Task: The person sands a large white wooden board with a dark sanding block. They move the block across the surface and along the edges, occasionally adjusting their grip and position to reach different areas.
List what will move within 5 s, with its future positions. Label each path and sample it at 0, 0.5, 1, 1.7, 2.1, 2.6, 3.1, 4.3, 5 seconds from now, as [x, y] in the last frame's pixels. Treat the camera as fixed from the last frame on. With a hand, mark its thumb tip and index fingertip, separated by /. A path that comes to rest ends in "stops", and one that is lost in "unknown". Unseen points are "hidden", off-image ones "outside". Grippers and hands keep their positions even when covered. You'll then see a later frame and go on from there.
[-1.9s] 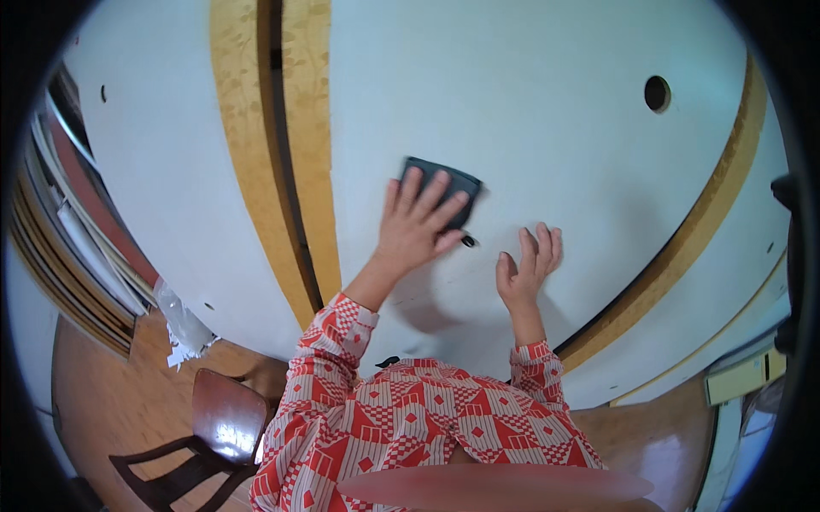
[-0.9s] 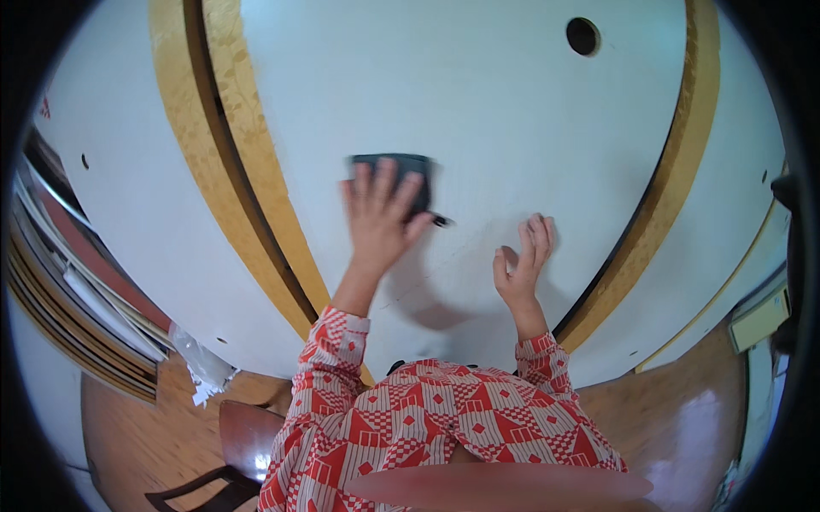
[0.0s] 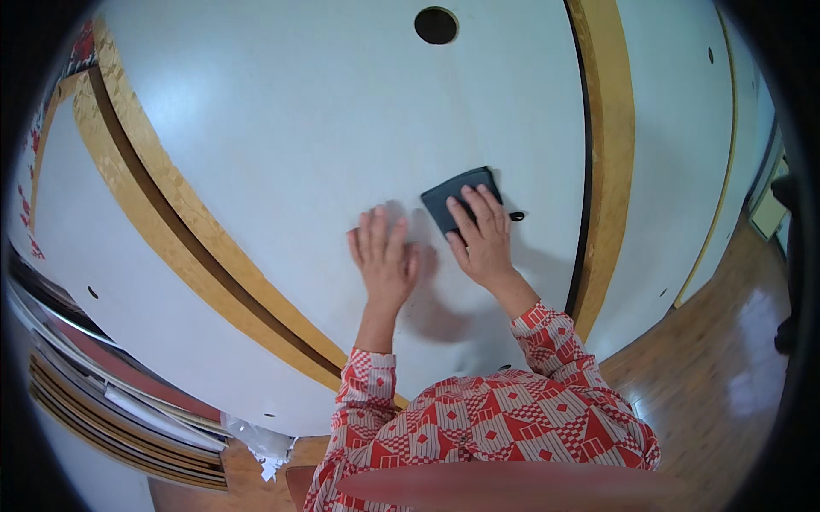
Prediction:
dark teal sanding pad: [463, 202] [422, 233] [460, 167] [515, 185] [453, 209] [487, 231] [542, 234] [525, 226] [458, 250]
left hand: [410, 246]/[401, 217] [376, 246]/[358, 223] [387, 243]/[368, 219] [392, 251]/[375, 225] [404, 262]/[387, 236] [419, 264]/[416, 240] [423, 276]/[424, 253] [408, 274]/[407, 249] [403, 274]/[402, 250]
right hand: [454, 231]/[452, 200] [414, 264]/[398, 244] [433, 203]/[433, 171] [482, 210]/[487, 181] [439, 241]/[430, 219] [465, 257]/[465, 233] [515, 247]/[528, 223] [503, 242]/[510, 216] [448, 279]/[438, 258]

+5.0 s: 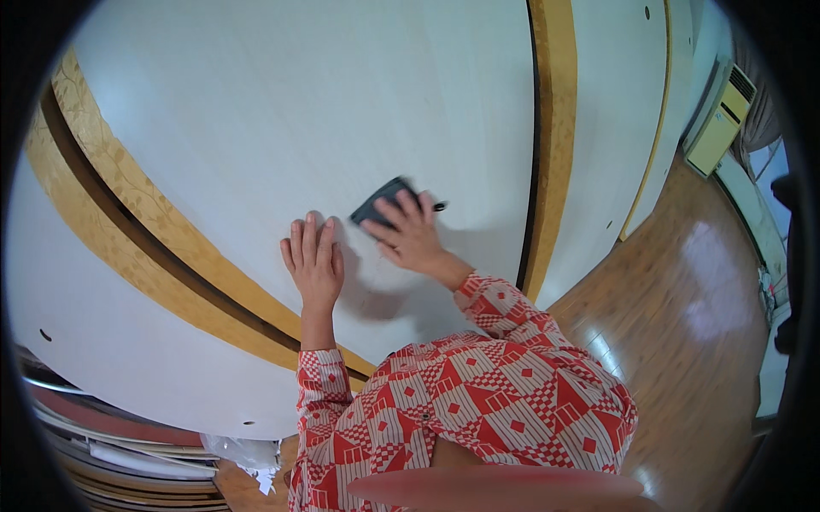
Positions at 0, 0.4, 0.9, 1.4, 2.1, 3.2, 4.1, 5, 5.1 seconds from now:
dark teal sanding pad: [388, 209] [487, 168] [463, 187] [468, 137] [475, 92] [369, 110] [317, 119] [406, 178] [354, 210]
left hand: [332, 243]/[328, 219] [346, 239]/[344, 213] [355, 241]/[350, 216] [354, 243]/[350, 216] [326, 238]/[310, 212] [317, 230]/[292, 205] [336, 238]/[306, 210] [349, 241]/[329, 214] [348, 242]/[327, 214]
right hand: [381, 240]/[367, 220] [458, 180]/[477, 153] [442, 201]/[450, 175] [439, 153]/[455, 121] [443, 106]/[462, 74] [342, 153]/[336, 112] [305, 169]/[288, 128] [380, 210]/[381, 178] [349, 245]/[335, 222]

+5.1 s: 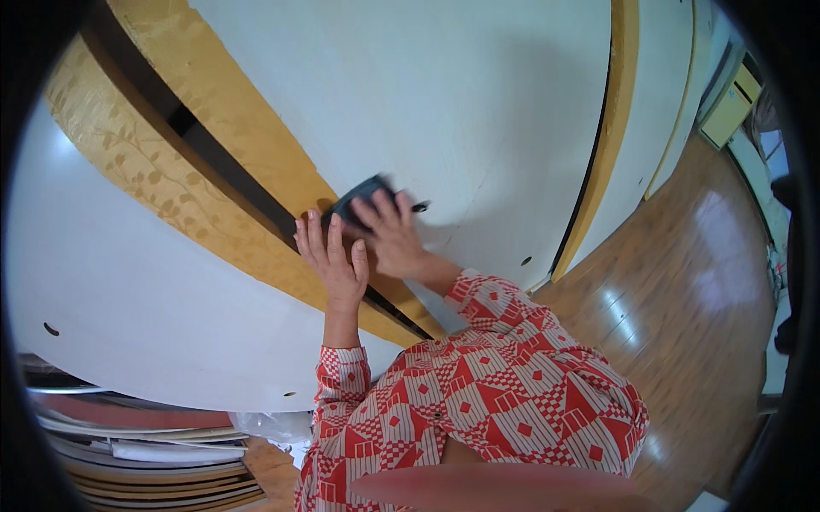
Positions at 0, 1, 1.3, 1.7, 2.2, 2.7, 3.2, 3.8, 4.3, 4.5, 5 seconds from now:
dark teal sanding pad: [366, 206] [400, 242] [462, 193] [470, 230] [384, 117] [409, 233] [338, 206] [414, 134] [461, 232] [470, 219] [443, 193]
left hand: [361, 240]/[337, 214] [379, 245]/[374, 218] [381, 253]/[380, 227] [385, 257]/[383, 231] [372, 244]/[366, 216] [377, 266]/[373, 241] [338, 271]/[309, 247] [378, 257]/[369, 231] [392, 263]/[392, 236] [402, 264]/[402, 238] [399, 256]/[388, 227]
right hand: [365, 241]/[348, 219] [382, 270]/[381, 250] [443, 212]/[447, 186] [455, 238]/[470, 214] [381, 156]/[360, 129] [404, 254]/[390, 240] [350, 244]/[320, 229] [406, 169]/[392, 141] [444, 245]/[454, 218] [447, 232]/[464, 205] [423, 212]/[432, 181]

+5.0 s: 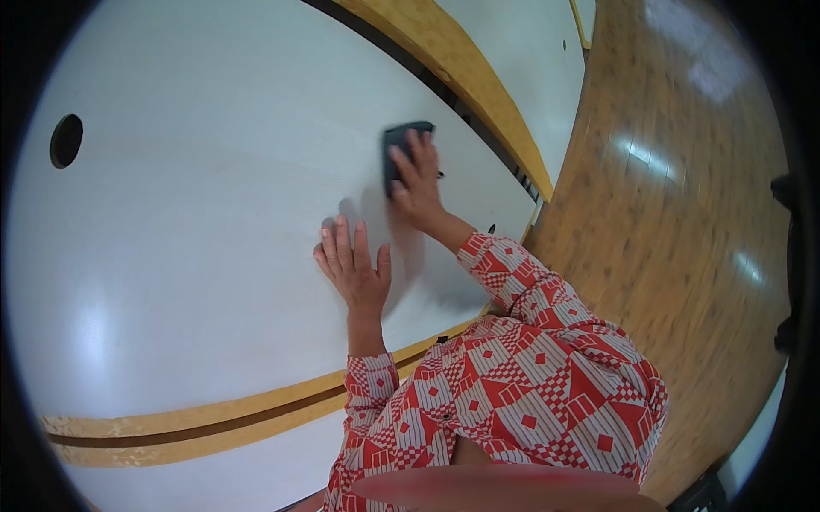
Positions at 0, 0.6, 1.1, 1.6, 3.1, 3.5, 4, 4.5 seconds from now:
dark teal sanding pad: [407, 157] [375, 120] [456, 162] [409, 183] [388, 242] [451, 146] [389, 252] [376, 256]
left hand: [383, 243]/[359, 221] [393, 243]/[377, 218] [393, 253]/[383, 226] [383, 262]/[369, 242] [368, 270]/[358, 250] [362, 270]/[353, 251] [356, 267]/[348, 247] [345, 275]/[324, 258]
right hand: [395, 184]/[389, 151] [373, 152]/[366, 113] [441, 170]/[456, 145] [399, 206]/[398, 174] [390, 263]/[377, 242] [442, 167]/[444, 135] [389, 280]/[372, 270] [381, 283]/[359, 282]

